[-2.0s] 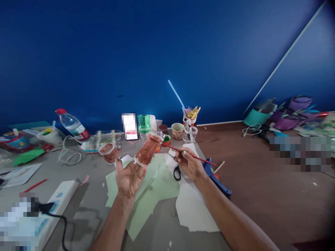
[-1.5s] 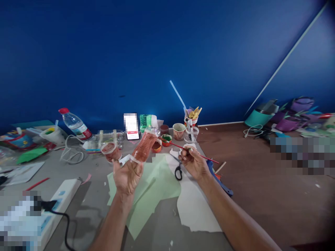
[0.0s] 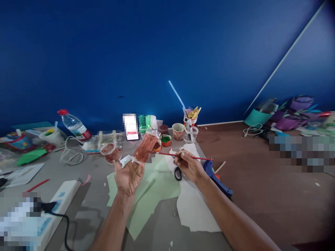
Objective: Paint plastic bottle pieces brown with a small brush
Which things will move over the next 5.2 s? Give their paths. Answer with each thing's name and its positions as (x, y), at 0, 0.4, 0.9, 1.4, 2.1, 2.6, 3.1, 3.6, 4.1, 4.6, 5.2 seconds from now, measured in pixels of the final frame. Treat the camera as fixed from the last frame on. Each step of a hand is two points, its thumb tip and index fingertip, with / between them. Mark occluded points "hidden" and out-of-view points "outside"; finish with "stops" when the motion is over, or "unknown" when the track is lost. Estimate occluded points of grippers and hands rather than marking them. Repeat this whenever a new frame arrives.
brown-painted clear bottle piece: (147, 148) (146, 148) (145, 148) (146, 148) (146, 148) (150, 150) (151, 150) (163, 160) (165, 158) (157, 152) (150, 149)
red paintbrush: (183, 156) (183, 156) (187, 152) (186, 152) (188, 153) (185, 152) (196, 146) (193, 152) (196, 154) (197, 150) (193, 154)
left hand: (116, 158)/(134, 147) (116, 158)/(135, 146) (116, 158)/(134, 147) (116, 158)/(131, 148) (117, 158)/(133, 150) (124, 158)/(138, 151) (124, 158)/(139, 153) (134, 157)/(154, 158) (133, 155)/(155, 156) (120, 156)/(146, 153) (114, 156)/(136, 150)
right hand: (181, 154)/(177, 154) (181, 153)/(178, 153) (184, 152)/(182, 151) (186, 150)/(184, 149) (186, 153)/(184, 150) (185, 151)/(182, 150) (194, 144)/(191, 142) (184, 149)/(182, 141) (186, 146)/(183, 143) (195, 145)/(191, 145) (186, 149)/(184, 149)

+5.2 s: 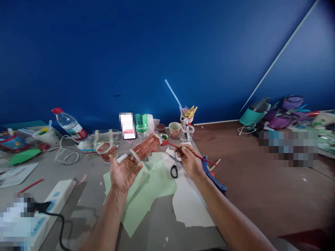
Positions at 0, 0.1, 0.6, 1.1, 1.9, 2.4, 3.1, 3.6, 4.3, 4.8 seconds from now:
brown-painted clear bottle piece: (146, 148) (145, 148) (145, 147) (144, 147) (144, 148) (144, 149) (156, 153) (103, 158) (88, 165) (90, 162)
red paintbrush: (188, 153) (189, 152) (189, 155) (191, 155) (190, 154) (195, 153) (199, 152) (200, 149) (197, 151) (195, 153)
left hand: (110, 155)/(132, 149) (110, 156)/(133, 149) (111, 156)/(134, 151) (111, 155)/(134, 150) (117, 155)/(137, 151) (121, 155)/(136, 151) (133, 153)/(148, 150) (27, 153)/(77, 152) (90, 144)/(86, 155) (92, 137)/(86, 153)
right hand: (182, 148)/(180, 147) (182, 148)/(180, 147) (180, 149)/(178, 149) (180, 150)/(178, 150) (181, 149)/(179, 150) (189, 146)/(188, 147) (195, 144)/(191, 144) (196, 144)/(194, 143) (190, 145)/(189, 145) (187, 146)/(186, 146)

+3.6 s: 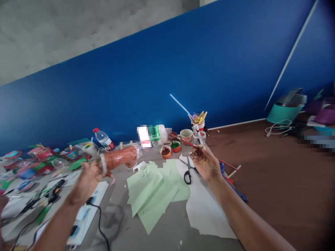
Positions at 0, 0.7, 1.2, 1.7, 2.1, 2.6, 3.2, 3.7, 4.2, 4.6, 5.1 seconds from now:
brown-painted clear bottle piece: (120, 158) (115, 166) (117, 165) (117, 164) (117, 164) (112, 160) stops
green plastic bottle piece: (154, 133) (154, 133) (154, 133) (154, 133) (154, 133) (154, 133) (154, 133) (154, 133) (155, 132) (153, 131) (147, 128)
left hand: (83, 158)/(109, 158) (117, 153)/(115, 161) (118, 148)/(115, 160) (117, 149)/(113, 159) (116, 150)/(111, 159) (113, 147)/(113, 145) (149, 148)/(150, 152) unknown
right hand: (202, 148)/(200, 148) (197, 150)/(196, 150) (195, 151)/(194, 151) (194, 152)/(194, 151) (194, 152)/(194, 151) (193, 152)/(193, 152) (194, 151)/(194, 151) stops

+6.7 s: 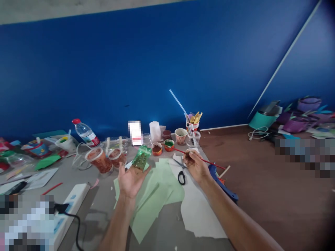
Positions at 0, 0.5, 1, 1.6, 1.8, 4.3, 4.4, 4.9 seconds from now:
red paintbrush: (197, 158) (194, 158) (185, 149) (183, 150) (182, 151) (176, 150) (178, 147) (181, 147)
green plastic bottle piece: (141, 158) (138, 163) (139, 165) (141, 163) (142, 163) hidden (143, 160) (144, 160)
left hand: (122, 162)/(137, 155) (123, 165)/(135, 161) (126, 165)/(135, 163) (128, 165)/(138, 161) (128, 165)/(139, 161) unknown
right hand: (189, 153)/(188, 153) (185, 154)/(183, 153) (178, 146)/(176, 144) (174, 146)/(172, 146) (173, 148)/(171, 147) (167, 147)/(165, 151) (169, 146)/(168, 150) (174, 143)/(170, 147)

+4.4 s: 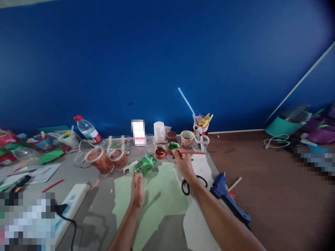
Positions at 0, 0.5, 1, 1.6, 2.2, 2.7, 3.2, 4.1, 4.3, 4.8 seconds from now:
red paintbrush: (183, 153) (188, 153) (188, 153) (188, 153) (189, 154) (191, 153) (190, 151) (190, 152) (188, 152) (183, 154)
left hand: (140, 172)/(140, 169) (137, 171)/(143, 170) (137, 169)/(146, 166) (136, 167)/(147, 166) (137, 166)/(148, 166) (138, 166)/(148, 166) (138, 166)/(149, 165) (135, 166)/(148, 165) stops
right hand: (174, 150)/(172, 154) (180, 148)/(175, 151) (182, 148)/(178, 152) (183, 149)/(179, 153) (182, 149)/(179, 153) (183, 148)/(180, 153) (186, 147)/(182, 150) (186, 148)/(184, 151) (183, 150)/(184, 153) (183, 151)/(182, 153)

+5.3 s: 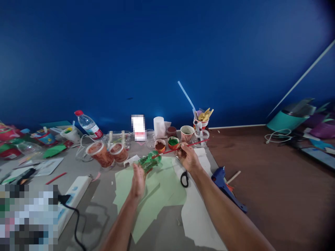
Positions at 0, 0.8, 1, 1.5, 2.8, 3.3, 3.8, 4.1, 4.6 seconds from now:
right hand: (181, 145)/(181, 148) (178, 146)/(179, 149) (178, 146)/(179, 149) (177, 146)/(177, 150) (176, 147)/(174, 150) (176, 147)/(174, 150) (174, 148)/(173, 152) stops

